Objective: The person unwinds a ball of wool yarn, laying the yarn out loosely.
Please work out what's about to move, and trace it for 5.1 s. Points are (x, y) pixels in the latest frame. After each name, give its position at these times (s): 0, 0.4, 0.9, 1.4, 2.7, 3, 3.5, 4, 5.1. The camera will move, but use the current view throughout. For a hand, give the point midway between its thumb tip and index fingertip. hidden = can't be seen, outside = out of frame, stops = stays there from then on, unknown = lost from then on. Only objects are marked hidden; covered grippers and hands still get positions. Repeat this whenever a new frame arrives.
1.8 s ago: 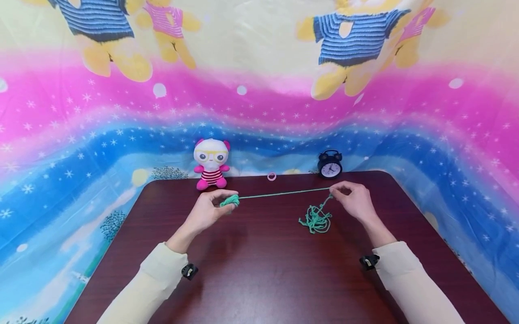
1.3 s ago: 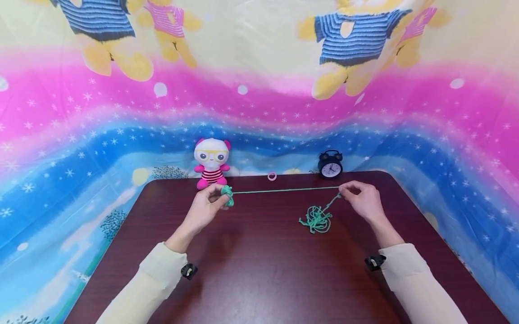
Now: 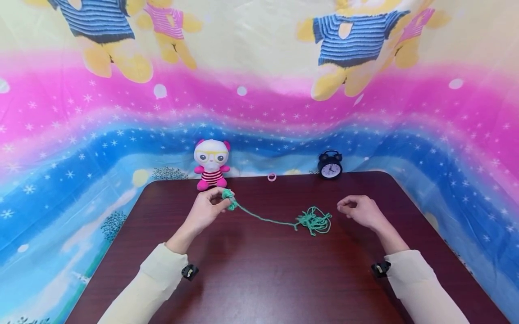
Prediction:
green wool yarn ball: (230, 199) (233, 201) (236, 203) (240, 204) (242, 209) (242, 209) (239, 210) (236, 210) (226, 200)
left hand: (234, 198) (237, 199) (241, 202) (245, 202) (248, 207) (247, 208) (245, 209) (243, 210) (227, 201)
right hand: (341, 207) (322, 210) (298, 214) (283, 219) (287, 213) (299, 206) (318, 196) (335, 189) (359, 186)

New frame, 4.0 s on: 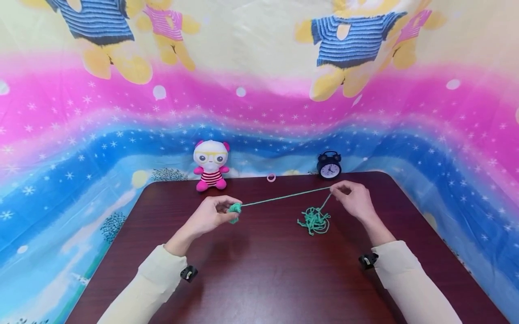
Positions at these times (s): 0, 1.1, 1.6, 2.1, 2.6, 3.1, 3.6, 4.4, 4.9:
green wool yarn ball: (235, 211) (225, 201) (230, 204) (233, 207) (236, 208) (238, 209) (241, 209) (241, 212) (238, 215)
left hand: (242, 211) (227, 201) (235, 204) (237, 207) (240, 207) (243, 208) (245, 210) (245, 212) (243, 216)
right hand: (334, 189) (358, 186) (351, 197) (334, 204) (302, 212) (281, 220) (267, 227) (278, 219) (301, 199)

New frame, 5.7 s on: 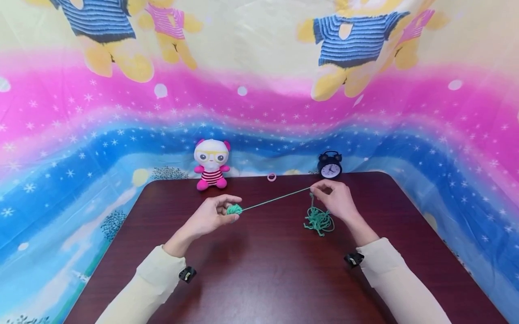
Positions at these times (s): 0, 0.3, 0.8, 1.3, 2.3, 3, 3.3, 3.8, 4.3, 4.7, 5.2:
right hand: (314, 189) (321, 187) (337, 185) (348, 182) (358, 189) (336, 202) (317, 206) (292, 215) (276, 224) (276, 229) (277, 228)

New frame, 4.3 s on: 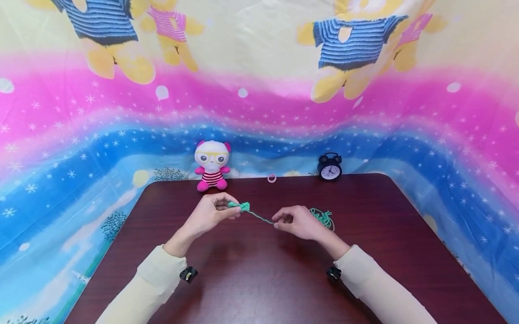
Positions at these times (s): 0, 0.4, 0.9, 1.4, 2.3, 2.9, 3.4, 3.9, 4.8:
green wool yarn ball: (241, 207) (242, 207) (241, 207) (241, 216) (234, 217) (232, 220) (230, 217) (231, 213) (236, 210)
left hand: (241, 209) (242, 209) (241, 209) (243, 216) (235, 218) (238, 222) (233, 219) (234, 213) (237, 212)
right hand: (276, 225) (277, 230) (277, 229) (294, 211) (329, 187) (353, 179) (364, 180) (352, 196) (307, 213)

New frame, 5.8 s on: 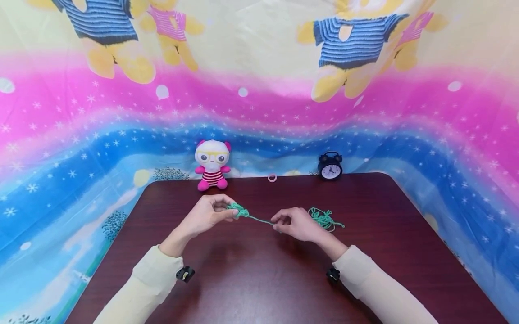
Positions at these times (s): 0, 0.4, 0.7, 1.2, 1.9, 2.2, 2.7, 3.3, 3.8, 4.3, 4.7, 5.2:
green wool yarn ball: (240, 211) (240, 210) (239, 215) (235, 218) (233, 216) (232, 217) (230, 214) (229, 210) (230, 212) stops
right hand: (276, 226) (279, 227) (291, 216) (310, 192) (331, 184) (344, 180) (355, 183) (343, 199) (322, 206) (294, 216) (279, 224) (276, 228)

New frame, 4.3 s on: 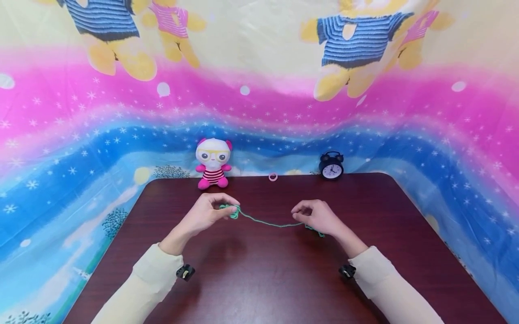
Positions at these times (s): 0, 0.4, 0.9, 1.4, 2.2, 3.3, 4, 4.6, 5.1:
left hand: (240, 208) (242, 208) (242, 209) (241, 217) (235, 217) (237, 213) (240, 213) stops
right hand: (295, 216) (280, 224) (277, 227) (299, 202) (339, 178) (342, 203) (308, 211) (280, 224) (273, 231)

